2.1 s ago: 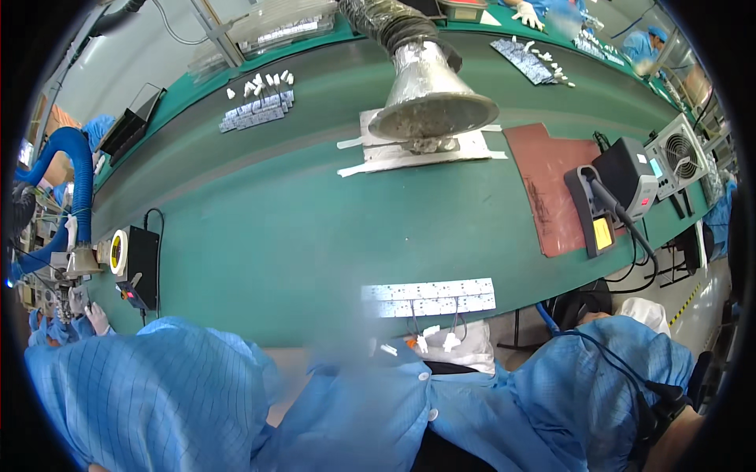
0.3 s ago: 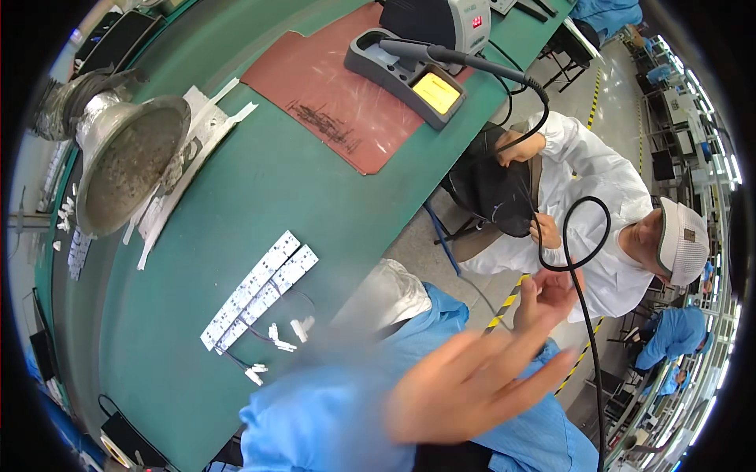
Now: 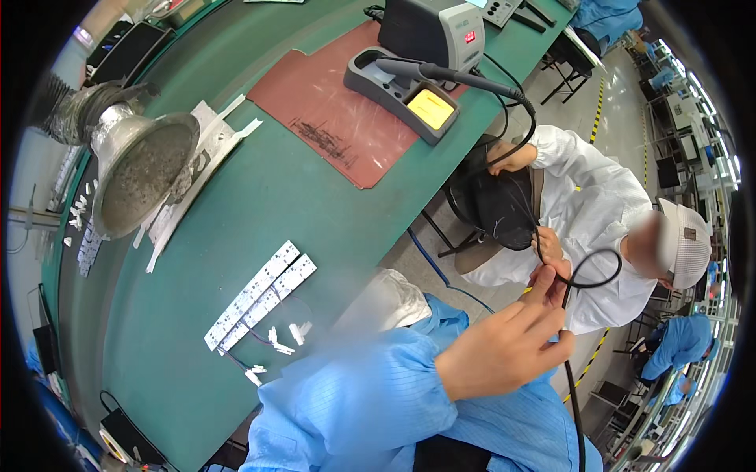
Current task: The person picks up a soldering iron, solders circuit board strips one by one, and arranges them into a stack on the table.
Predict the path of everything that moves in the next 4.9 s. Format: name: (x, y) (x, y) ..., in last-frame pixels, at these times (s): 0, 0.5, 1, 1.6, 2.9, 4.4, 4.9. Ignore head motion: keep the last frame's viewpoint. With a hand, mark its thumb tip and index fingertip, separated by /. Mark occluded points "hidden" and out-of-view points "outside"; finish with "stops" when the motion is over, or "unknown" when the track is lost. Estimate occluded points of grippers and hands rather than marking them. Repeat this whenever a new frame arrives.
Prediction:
black soldering iron: (419, 71) (419, 71) (419, 71) (419, 71) (419, 71) (419, 71) (485, 76)
black cable: (567, 289) (544, 316) (541, 310) (538, 295) (533, 301) (510, 268) (510, 268)
long circuit board strip with wires: (250, 294) (250, 294) (250, 294) (250, 294) (250, 294) (250, 293) (213, 253)
left hand: (543, 350)/(556, 334) (518, 395)/(537, 379) (524, 373)/(538, 360) (544, 312)/(550, 296) (530, 352)/(547, 338) (245, 326)/(230, 300) (216, 284)/(212, 266)
right hand: (545, 265)/(546, 261) (539, 254)/(541, 248) (535, 300)/(531, 273) (503, 299)/(501, 294) (519, 297)/(506, 296) (461, 100)/(477, 88) (550, 71)/(542, 75)

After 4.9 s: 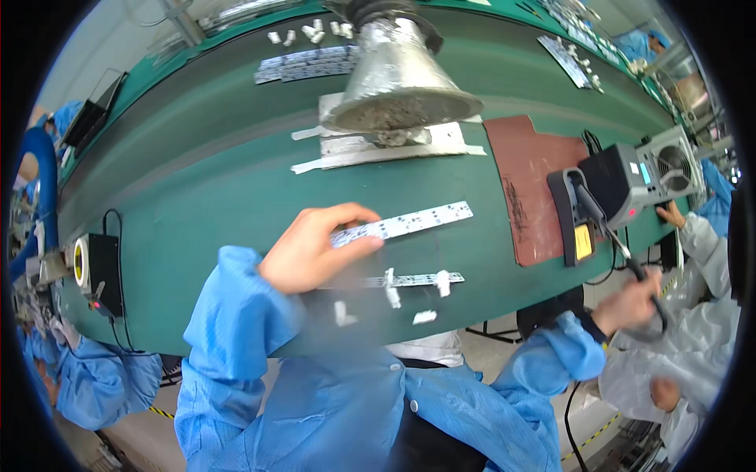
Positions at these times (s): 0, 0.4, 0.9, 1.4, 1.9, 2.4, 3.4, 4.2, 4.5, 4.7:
black soldering iron: (622, 250) (577, 194) (553, 180) (553, 181) (545, 181) (549, 176) (554, 175) (556, 169) stops
long circuit board strip with wires: (402, 224) (404, 242) (401, 209) (408, 208) (408, 208) (408, 208) (408, 208) (408, 208) hidden hidden
stack of circuit board strips: (307, 63) (307, 63) (307, 63) (333, 62) (277, 82) (244, 86) (190, 199) (413, 181) (408, 213) (413, 255)
left hand: (374, 246)/(375, 227) (367, 262)/(382, 240) (362, 228)/(372, 200) (339, 81)/(331, 48) (269, 107)/(275, 74) (228, 85)/(209, 93) (179, 236)/(186, 176) (377, 224)/(416, 172) (361, 244)/(395, 208) (366, 289)/(406, 242)
right hand: (655, 273)/(649, 270) (613, 173)/(583, 193) (580, 158)/(552, 173) (575, 161)/(551, 175) (566, 159)/(548, 174) (577, 155)/(556, 174) (583, 152)/(560, 169) (586, 147)/(561, 158) stops

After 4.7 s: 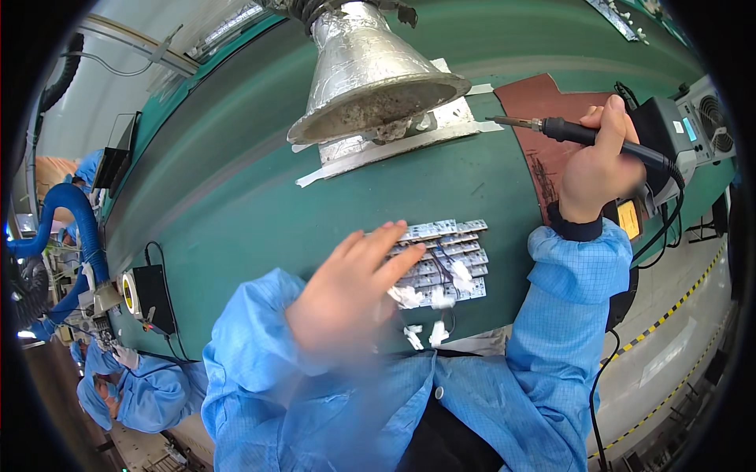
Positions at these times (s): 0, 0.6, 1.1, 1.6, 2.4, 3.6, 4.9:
black soldering iron: (584, 136) (573, 148) (500, 218) (447, 224) (454, 223) (506, 177) (528, 146)
stack of circuit board strips: (428, 257) (412, 273) stops
short circuit board strip with wires: (416, 231) (406, 230) (393, 197) (395, 199) (394, 199) (392, 197) (238, 220)
left hand: (381, 297)/(415, 245) (381, 245)/(383, 233) (380, 220)/(380, 190) (382, 223)/(382, 195) (380, 222)/(380, 194) (379, 220)/(378, 191) (320, 244)/(315, 218)
right hand: (612, 102)/(586, 121) (607, 111)/(579, 135) (535, 181)/(517, 208) (443, 194)/(460, 213) (449, 192)/(465, 208) (498, 136)/(505, 171) (537, 106)/(532, 149)

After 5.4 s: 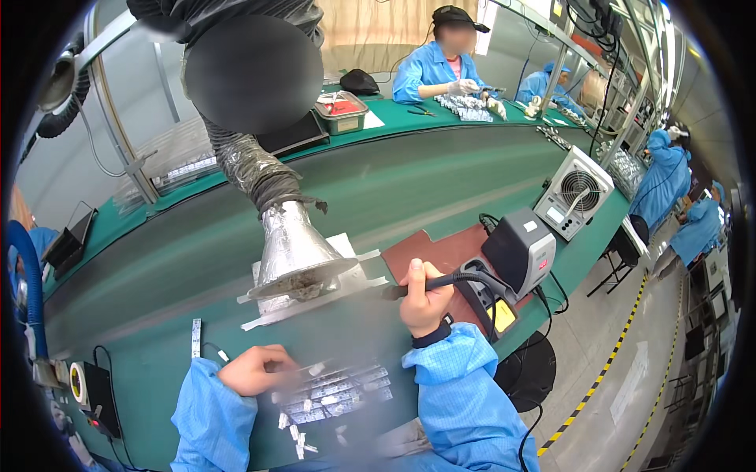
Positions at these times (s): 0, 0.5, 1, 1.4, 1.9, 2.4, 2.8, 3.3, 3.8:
black soldering iron: (413, 287) (415, 289) (370, 346) (349, 353) (348, 349) (361, 344) (382, 317) stops
long circuit board strip with wires: (321, 372) (317, 330) stops
left hand: (296, 380)/(296, 374) (291, 357)/(294, 335) (307, 349)/(310, 328) stops
right hand: (416, 260)/(407, 285) (401, 269)/(401, 291) (367, 325)/(376, 339) (339, 337)/(353, 346) (335, 336)/(350, 343) (353, 325)/(362, 337) (380, 293)/(384, 310) (371, 296)/(378, 312) (369, 295)/(377, 317)

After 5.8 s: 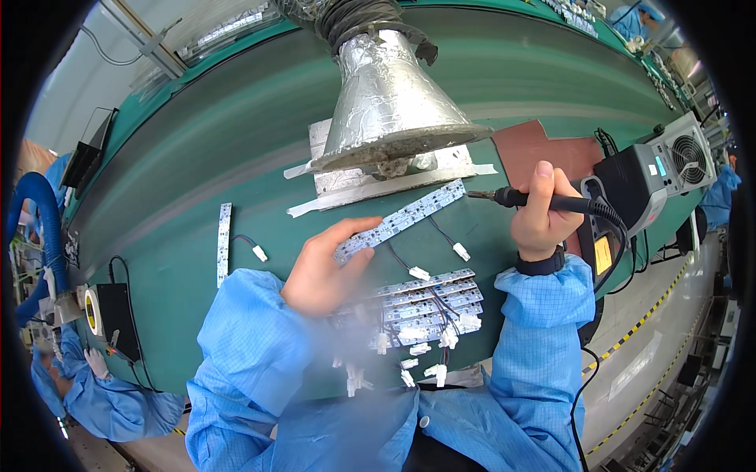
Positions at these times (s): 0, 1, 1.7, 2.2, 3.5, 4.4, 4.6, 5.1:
black soldering iron: (537, 201) (557, 187) stops
short circuit board strip with wires: (224, 244) (224, 244) (224, 244) (224, 244) (224, 244) (255, 248) (238, 256) (179, 280)
long circuit board strip with wires: hidden (382, 222) (210, 243) (208, 236) (226, 250) stops
right hand: (541, 164)/(526, 189) (571, 153)/(550, 177) (571, 154)/(550, 180) (568, 152)/(549, 179) (571, 151)/(552, 176) (569, 149)/(551, 176) (573, 149)/(553, 175) (576, 150)/(554, 175)

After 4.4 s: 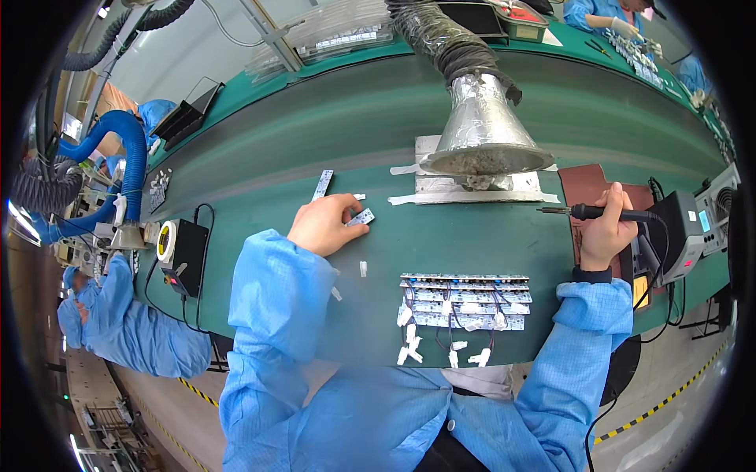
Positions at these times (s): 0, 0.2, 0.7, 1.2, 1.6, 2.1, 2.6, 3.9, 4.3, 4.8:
black soldering iron: (602, 212) (605, 214) (603, 214) (601, 217) (602, 217) (595, 244) (511, 272) (548, 252) (547, 240) (543, 240)
short circuit board strip with wires: (352, 223) (340, 222) (278, 229) (277, 239) stops
long circuit board strip with wires: (464, 277) (464, 277) (464, 277) (464, 277) (474, 281) (466, 227) stops
left hand: (363, 227)/(353, 211) (343, 219)/(345, 203) (278, 199)/(285, 196) (355, 247)/(349, 224) (435, 288)/(436, 274) (442, 253)/(443, 232) stops
right hand: (615, 185)/(601, 207) (619, 186)/(603, 207) (620, 186)/(602, 207) (619, 188)/(604, 208) (620, 188)/(604, 210) (626, 222)/(604, 246) (510, 249)/(515, 266) (553, 223)/(545, 247) (555, 213)/(547, 234) (547, 213)/(543, 235)

